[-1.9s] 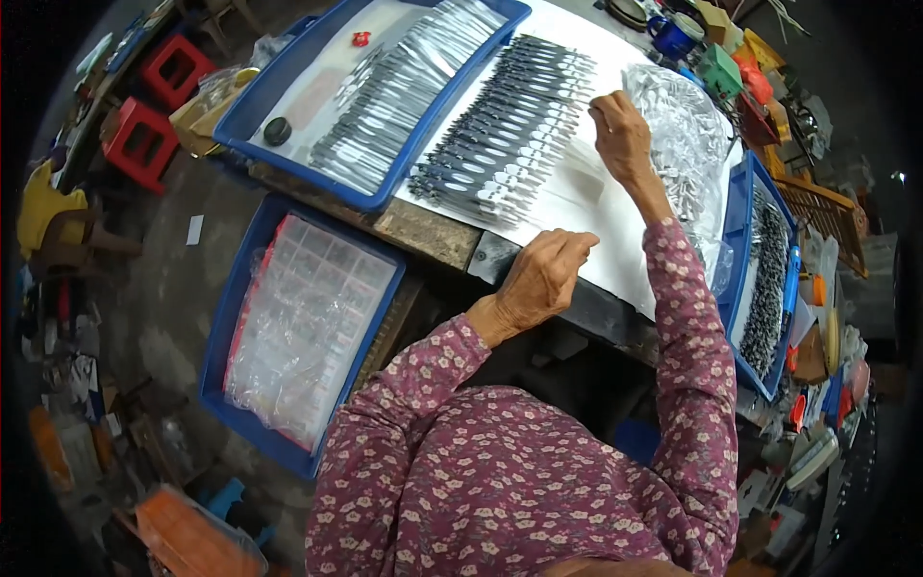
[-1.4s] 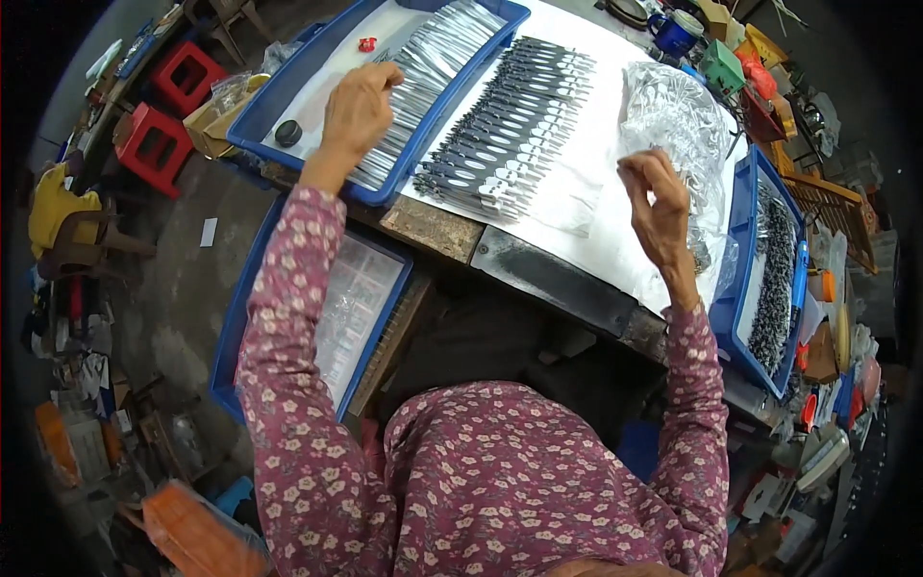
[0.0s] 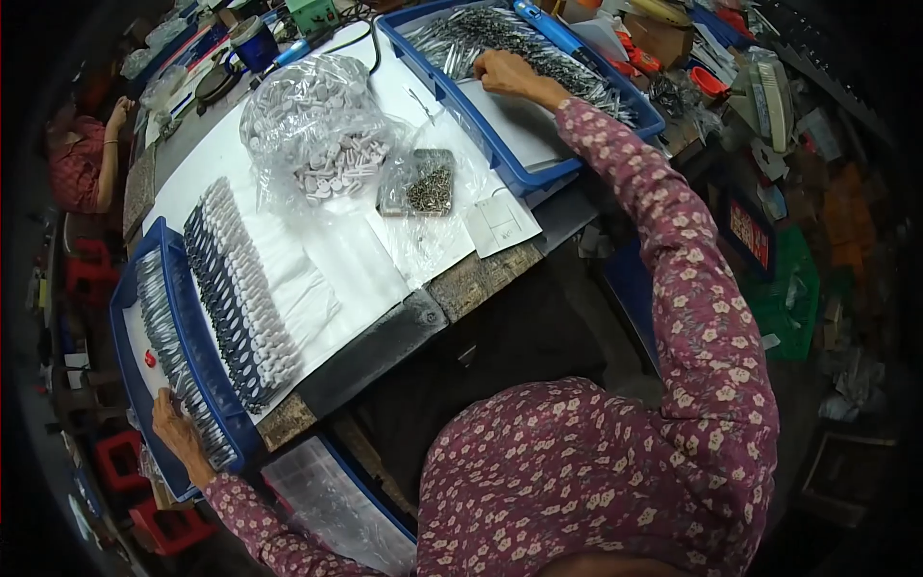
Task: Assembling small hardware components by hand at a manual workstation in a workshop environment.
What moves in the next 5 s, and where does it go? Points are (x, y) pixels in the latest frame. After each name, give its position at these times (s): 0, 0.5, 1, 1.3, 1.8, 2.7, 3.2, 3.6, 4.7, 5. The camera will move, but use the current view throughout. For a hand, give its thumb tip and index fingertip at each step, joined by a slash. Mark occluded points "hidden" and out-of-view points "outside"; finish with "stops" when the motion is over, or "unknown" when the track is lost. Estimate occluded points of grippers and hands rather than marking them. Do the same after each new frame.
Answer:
silver metal compass leg: hidden (146, 391) (251, 366) (284, 374) (332, 393) (362, 388) (366, 400) (378, 400) (373, 356) (349, 330)
metal compass leg with dark tip: hidden hidden (471, 93) (452, 80) (333, 370) (366, 387) (370, 398) (383, 399) (376, 355) (352, 325)
left hand: (173, 410)/(169, 394) (149, 417)/(141, 404) (220, 402)/(215, 392) (254, 397)/(225, 382) (312, 381)/(312, 366) (337, 367)/(342, 362) (346, 376)/(353, 375) (362, 374)/(369, 374) (373, 341)/(377, 340) (357, 328)/(354, 328)
right hand: (481, 81)/(481, 79) (475, 79)/(475, 72) (490, 100)/(482, 91) (457, 97)/(469, 97) (341, 385)/(317, 356) (355, 387)/(334, 350) (351, 366)/(340, 359) (362, 362)/(355, 358) (369, 315)/(359, 311) (353, 319)/(346, 315)

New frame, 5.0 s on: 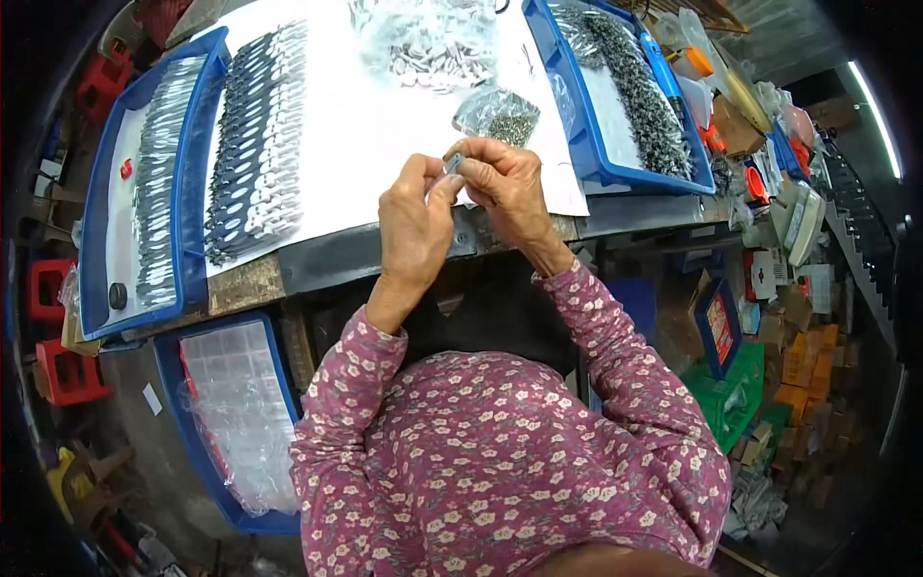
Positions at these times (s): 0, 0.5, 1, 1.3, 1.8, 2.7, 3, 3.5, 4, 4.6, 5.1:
silver metal compass leg: (443, 176) hidden hidden hidden hidden (409, 221) (406, 229) (410, 288) hidden hidden hidden
metal compass leg with dark tip: (450, 172) hidden hidden hidden hidden (414, 224) (411, 231) hidden hidden hidden hidden
white plastic compass head: hidden hidden hidden (431, 89) (442, 185) (438, 207) (432, 214) (424, 281) (449, 355) (459, 378) (459, 382)
left hand: (458, 177)/(448, 177) (433, 194)/(423, 186) (404, 229)/(402, 229) (409, 238)/(406, 239) (408, 225)/(400, 219) (406, 228)/(402, 220) (406, 239)/(397, 230) (413, 296)/(407, 286) (442, 364)/(434, 356) (450, 385)/(451, 375) (445, 390)/(453, 376)
right hand: (460, 164)/(449, 158) (446, 71)/(445, 64) (433, 100)/(435, 89) (433, 96)/(434, 83) (448, 169)/(444, 170) (457, 191)/(448, 195) (452, 201)/(443, 205) (441, 272)/(433, 269) (455, 360)/(452, 351) (461, 385)/(461, 374) (466, 383)/(458, 378)

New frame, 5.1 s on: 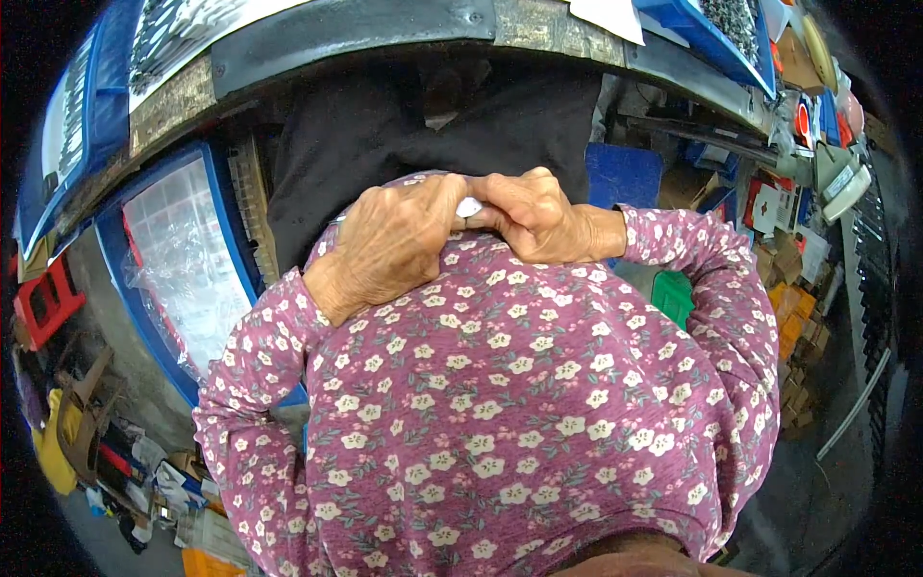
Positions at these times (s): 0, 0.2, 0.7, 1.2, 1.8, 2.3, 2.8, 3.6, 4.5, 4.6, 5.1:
white plastic compass head: (469, 208) (472, 208) (489, 227) (476, 206) (536, 70) outside outside outside outside outside outside
left hand: (440, 220)/(458, 195) (460, 219)/(461, 199) (476, 237)/(479, 219) (463, 213)/(455, 205) (513, 95)/(503, 68) outside outside outside outside outside outside
right hand: (481, 211)/(469, 199) (484, 212)/(473, 198) (495, 234)/(490, 217) (481, 218)/(476, 196) (621, 7)/outside unknown

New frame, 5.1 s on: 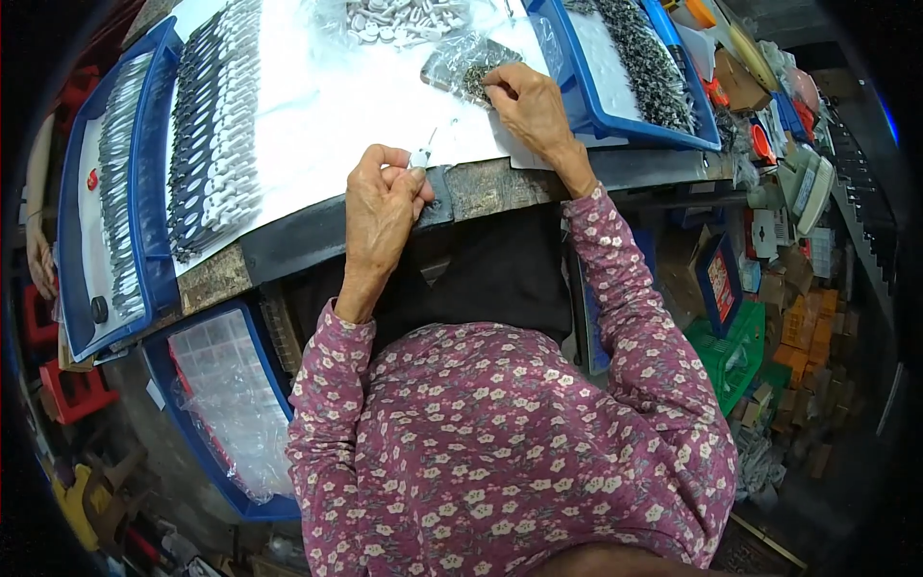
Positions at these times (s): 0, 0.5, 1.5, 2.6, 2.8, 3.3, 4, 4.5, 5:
white plastic compass head: (420, 157) (417, 163) (416, 163) (403, 163) (399, 163) (391, 168) (397, 174) (394, 179) (392, 198)
left hand: (416, 167)/(415, 167) (413, 175)/(412, 174) (412, 175)/(409, 175) (402, 175)/(399, 175) (398, 174)/(395, 175) (391, 180)/(386, 180) (392, 186)/(385, 177) (393, 190)/(388, 189) (392, 207)/(387, 213)
right hand: (491, 85)/(491, 79) (482, 88)/(483, 85) (479, 87)/(481, 83) (464, 96)/(459, 93) (439, 127)/(432, 119) (409, 162)/(396, 139) (414, 164)/(405, 142) (410, 169)/(412, 141) (399, 179)/(393, 185)

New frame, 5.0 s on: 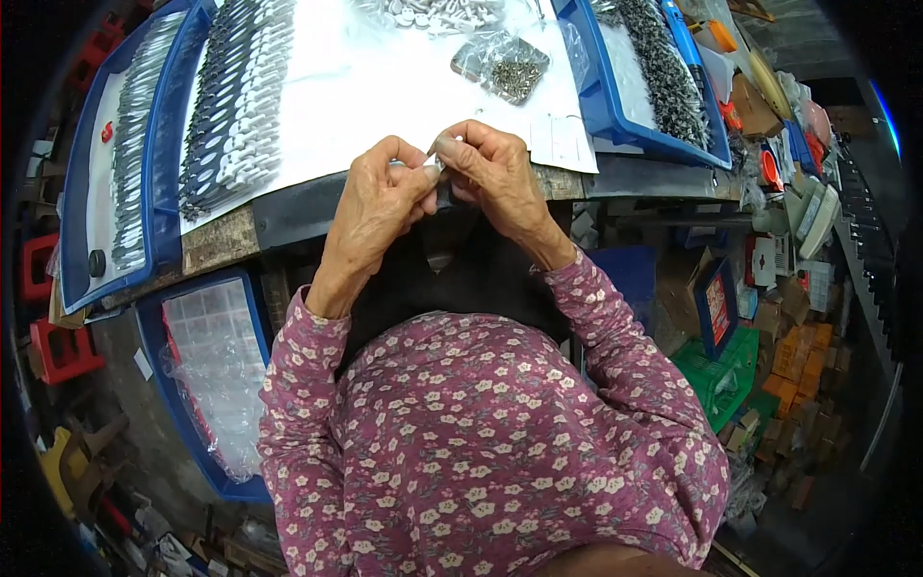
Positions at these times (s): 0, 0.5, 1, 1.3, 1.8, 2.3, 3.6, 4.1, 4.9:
white plastic compass head: (436, 162) (446, 164) (430, 162) (381, 174) (296, 137) (191, 25) hidden hidden hidden
left hand: (436, 169)/(428, 176) (442, 161)/(437, 180) (424, 164)/(419, 167) (374, 170)/(375, 167) (281, 147)/(285, 103) (256, 197)/(250, 153) (228, 224)/(219, 190) (46, 300)/(49, 281) (63, 269)/(65, 252)
right hand: (445, 143)/(435, 151) (456, 143)/(446, 158) (442, 139)/(429, 142) (412, 167)/(379, 146) (332, 132)/(318, 116) (190, 30)/(195, 17) (180, 43)/(181, 37) (211, 194)/(214, 196) (298, 329)/(294, 322)

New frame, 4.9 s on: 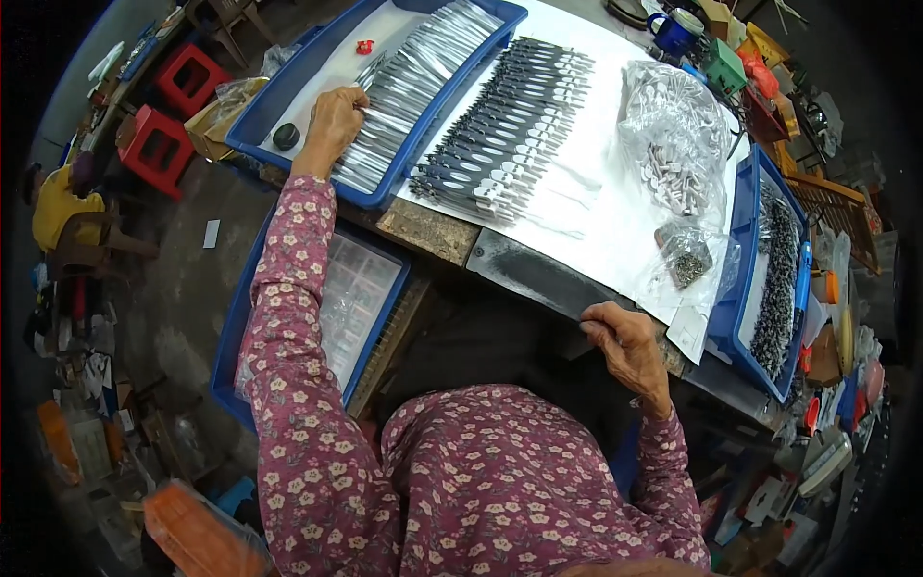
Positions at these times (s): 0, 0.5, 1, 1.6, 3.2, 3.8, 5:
silver metal compass leg: (378, 115) (403, 114) (461, 104) (487, 71) (726, 238) (707, 297) (643, 301)
metal compass leg with dark tip: hidden hidden hidden hidden (842, 237) (732, 267) (645, 301)
left hand: (352, 110)/(364, 103) (380, 110)/(382, 101) (437, 93)/(443, 90) (455, 66)/(448, 68) (720, 219)/(709, 212) (705, 256)/(701, 260) (650, 271)/(644, 277)
right hand: (591, 323)/(589, 319) (608, 333)/(611, 326) (752, 312)/(750, 309) (797, 251)/(797, 248) (841, 236)/(845, 232) (734, 262)/(731, 253) (646, 287)/(646, 265)

